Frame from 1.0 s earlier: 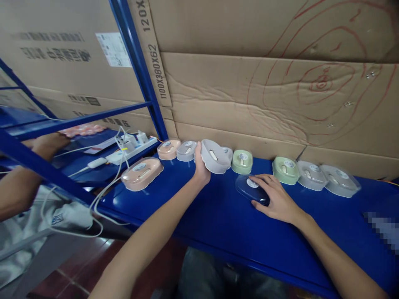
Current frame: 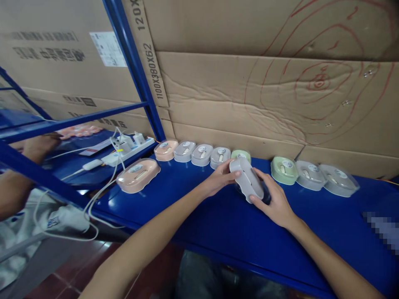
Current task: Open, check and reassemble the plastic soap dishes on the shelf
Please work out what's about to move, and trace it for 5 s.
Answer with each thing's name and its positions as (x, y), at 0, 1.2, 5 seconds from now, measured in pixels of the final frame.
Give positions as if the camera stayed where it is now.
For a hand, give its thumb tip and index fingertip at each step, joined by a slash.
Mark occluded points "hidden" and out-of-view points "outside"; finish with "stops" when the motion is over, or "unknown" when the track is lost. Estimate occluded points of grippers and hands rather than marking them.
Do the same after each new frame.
gray slotted soap dish tray: (247, 179) hidden (243, 206)
cream soap dish base: (246, 180) (239, 171) (203, 184)
left hand: (242, 173)/(242, 164) (233, 161)/(234, 159) (198, 187)/(197, 173)

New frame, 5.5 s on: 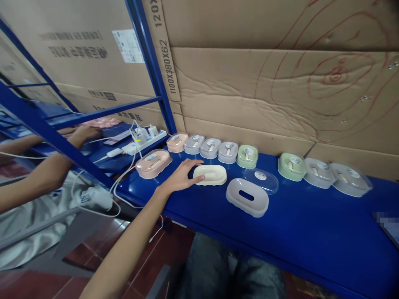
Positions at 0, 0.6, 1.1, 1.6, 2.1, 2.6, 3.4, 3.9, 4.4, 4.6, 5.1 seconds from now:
gray slotted soap dish tray: (247, 197) (246, 196) (253, 185) (255, 176) (249, 180) (251, 176) (247, 173) (233, 159) (229, 158) (227, 155) (247, 175)
clear soap dish lid with sticker: (261, 180) (261, 180) hidden hidden hidden hidden hidden (260, 180) (258, 183) (271, 174) (252, 173)
cream soap dish base: (210, 174) (210, 175) (207, 168) (253, 176) (251, 180) (252, 174) (249, 173) (234, 159) (230, 158) (228, 155) (247, 175)
left hand: (206, 177)/(206, 165) (208, 188)/(208, 165) (208, 181)/(205, 160) (251, 193)/(256, 165) (250, 182)/(252, 166) (244, 173)/(247, 160) (244, 167)/(245, 160) (230, 154)/(230, 150) (222, 146)/(225, 147) (218, 143)/(223, 144) (236, 151)/(245, 163)

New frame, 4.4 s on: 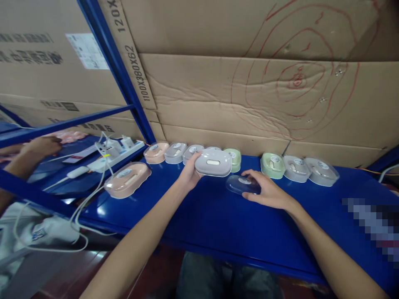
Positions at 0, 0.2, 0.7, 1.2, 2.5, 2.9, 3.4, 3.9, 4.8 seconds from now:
gray slotted soap dish tray: (213, 163) (211, 160) (231, 179) (231, 182) (233, 172) (231, 175) (233, 183) (231, 190) (212, 198)
clear soap dish lid with sticker: (243, 185) (254, 175) (234, 177) (234, 179) (233, 172) (231, 175) (233, 181) (232, 187) (212, 194)
cream soap dish base: (213, 163) (211, 161) (230, 179) (231, 183) (233, 174) (231, 176) (234, 184) (232, 192) hidden
left hand: (203, 152)/(207, 152) (199, 149)/(204, 150) (217, 156)/(228, 167) (227, 165)/(232, 168) (225, 174)/(228, 161) (226, 173)/(226, 165) (228, 174)/(228, 167) (231, 182)/(229, 179) (208, 216)/(213, 191)
right hand: (243, 193)/(241, 177) (252, 174)/(249, 170) (232, 192)/(239, 166) (231, 194)/(235, 169) (245, 176)/(245, 166) (242, 179)/(244, 170) (242, 176)/(242, 172) (241, 178)/(238, 177) (244, 174)/(240, 180)

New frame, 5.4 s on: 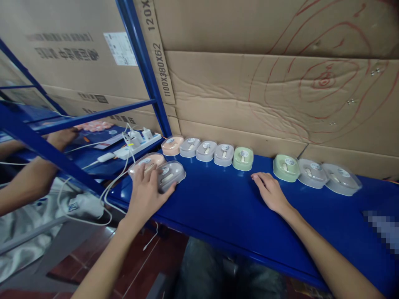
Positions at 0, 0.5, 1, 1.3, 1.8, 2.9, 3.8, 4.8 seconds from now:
green slotted soap dish tray: (243, 159) (243, 159) (243, 159) (243, 159) (243, 159) (257, 174) (254, 167) (239, 165)
clear soap dish lid with sticker: (243, 155) (243, 155) (243, 155) (243, 155) (243, 155) (253, 169) (254, 168) (273, 166)
left hand: (173, 182)/(164, 168) (171, 178)/(161, 164) (173, 177)/(161, 161) (173, 177)/(165, 161) (177, 174)/(168, 161) (200, 162)/(190, 145) (237, 155)/(249, 162) (226, 148)/(236, 153)
right hand: (254, 175)/(250, 181) (251, 178)/(250, 180) (245, 183)/(249, 167) (245, 183)/(249, 167) (244, 182)/(252, 163) (246, 182)/(252, 166) (253, 187)/(256, 164) (285, 163)/(268, 159)

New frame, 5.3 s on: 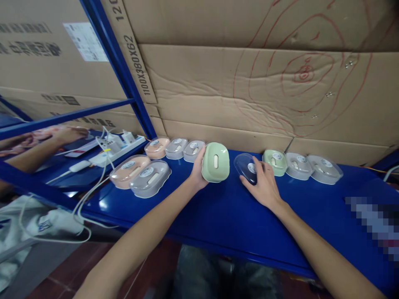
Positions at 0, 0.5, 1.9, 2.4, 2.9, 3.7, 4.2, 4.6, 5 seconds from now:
green slotted soap dish tray: (216, 163) (220, 167) hidden (233, 173) (229, 173) (221, 167) (230, 173) stops
clear soap dish lid with sticker: (246, 168) (247, 172) hidden (254, 172) (254, 172) (245, 168) (233, 170) (232, 170) (229, 172)
cream soap dish base: (216, 162) (220, 166) (219, 166) (224, 178) (229, 174) (220, 166) (228, 174) stops
left hand: (206, 144)/(222, 149) (210, 147)/(225, 154) (206, 148)/(226, 152) (220, 154)/(238, 163) (232, 160)/(234, 165) (213, 147)/(223, 154) (225, 155)/(236, 158) (223, 155)/(234, 159) (233, 161)/(233, 163)
right hand: (241, 175)/(251, 156) (237, 177)/(245, 162) unknown

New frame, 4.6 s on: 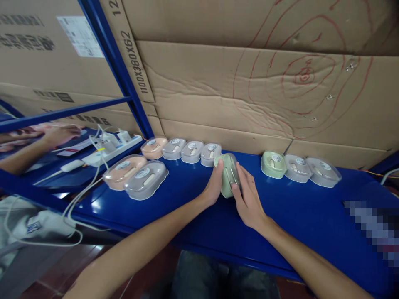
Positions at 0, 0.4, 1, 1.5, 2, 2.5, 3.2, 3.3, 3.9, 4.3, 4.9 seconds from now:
green slotted soap dish tray: (228, 175) (226, 176) (228, 176) (234, 171) (208, 192) (196, 190) (172, 187) (172, 188) (173, 186) (173, 187) (169, 189)
clear soap dish lid with sticker: (231, 173) (228, 174) (230, 175) (234, 171) (208, 187) (196, 186) (172, 184) (172, 184) (173, 182) (173, 183) (168, 185)
left hand: (221, 157)/(233, 161) (231, 163)/(231, 165) (229, 163)/(232, 167) (233, 165)/(232, 161) (214, 177)/(211, 169) (199, 199)/(203, 184) (178, 196)/(179, 180) (178, 197)/(180, 180) (178, 196)/(179, 179) (178, 196)/(176, 177) (184, 195)/(180, 171)
right hand: (232, 185)/(236, 163) (227, 189)/(232, 165) (238, 176)/(232, 177) (239, 175)/(239, 180) (238, 177)/(239, 191) (239, 177)/(237, 189) (238, 177)/(236, 189) (238, 177)/(236, 189) (237, 178)/(236, 189) stops

